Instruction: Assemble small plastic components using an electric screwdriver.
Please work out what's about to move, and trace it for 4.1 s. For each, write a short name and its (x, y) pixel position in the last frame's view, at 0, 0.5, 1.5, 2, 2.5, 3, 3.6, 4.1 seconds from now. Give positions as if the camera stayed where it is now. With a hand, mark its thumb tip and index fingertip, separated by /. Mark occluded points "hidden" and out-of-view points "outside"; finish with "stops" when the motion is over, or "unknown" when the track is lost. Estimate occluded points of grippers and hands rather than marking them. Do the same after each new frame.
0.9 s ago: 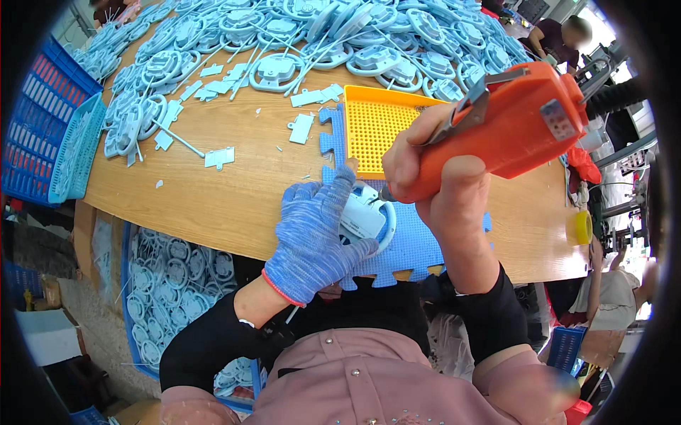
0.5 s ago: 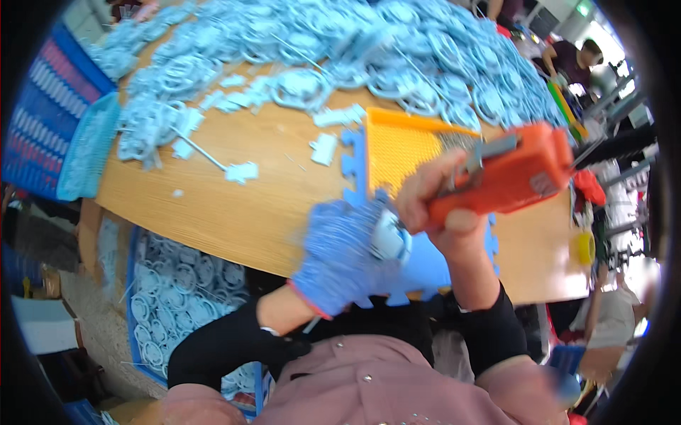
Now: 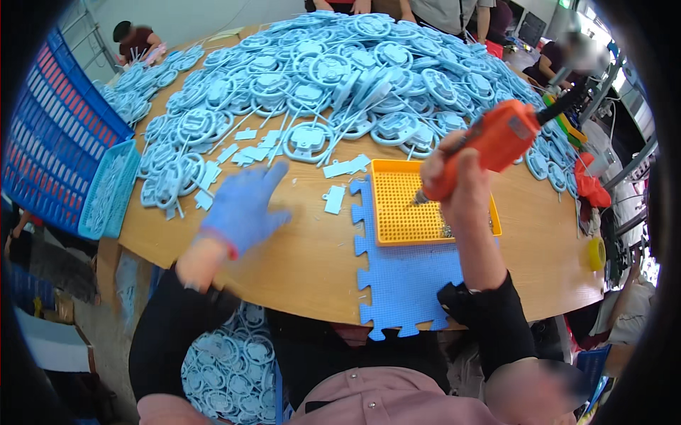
orange electric screwdriver: (484, 149) (459, 143) (505, 271) (489, 289) (577, 267) (573, 194) stops
light blue round plastic part with rod: (309, 141) (316, 144) (389, 279) (389, 283) (312, 327) hidden hidden hidden
yellow tray of screws: (426, 204) (426, 204) (426, 204) (426, 204) (426, 204) (448, 208) (384, 196) (319, 147)
left hand: (282, 214)/(281, 164) (315, 158)/(333, 119) (403, 299)/(386, 239) (403, 293)/(388, 240) (318, 335)/(301, 291) (374, 193)/(368, 170) (309, 205)/(302, 174) (244, 188)/(244, 173)
right hand: (462, 146)/(449, 143) (446, 146)/(418, 144) (524, 320)/(455, 257) (461, 348)/(424, 280) (577, 281)/(546, 247) (574, 207)/(589, 200) (451, 167)/(452, 154) (401, 134)/(393, 125)

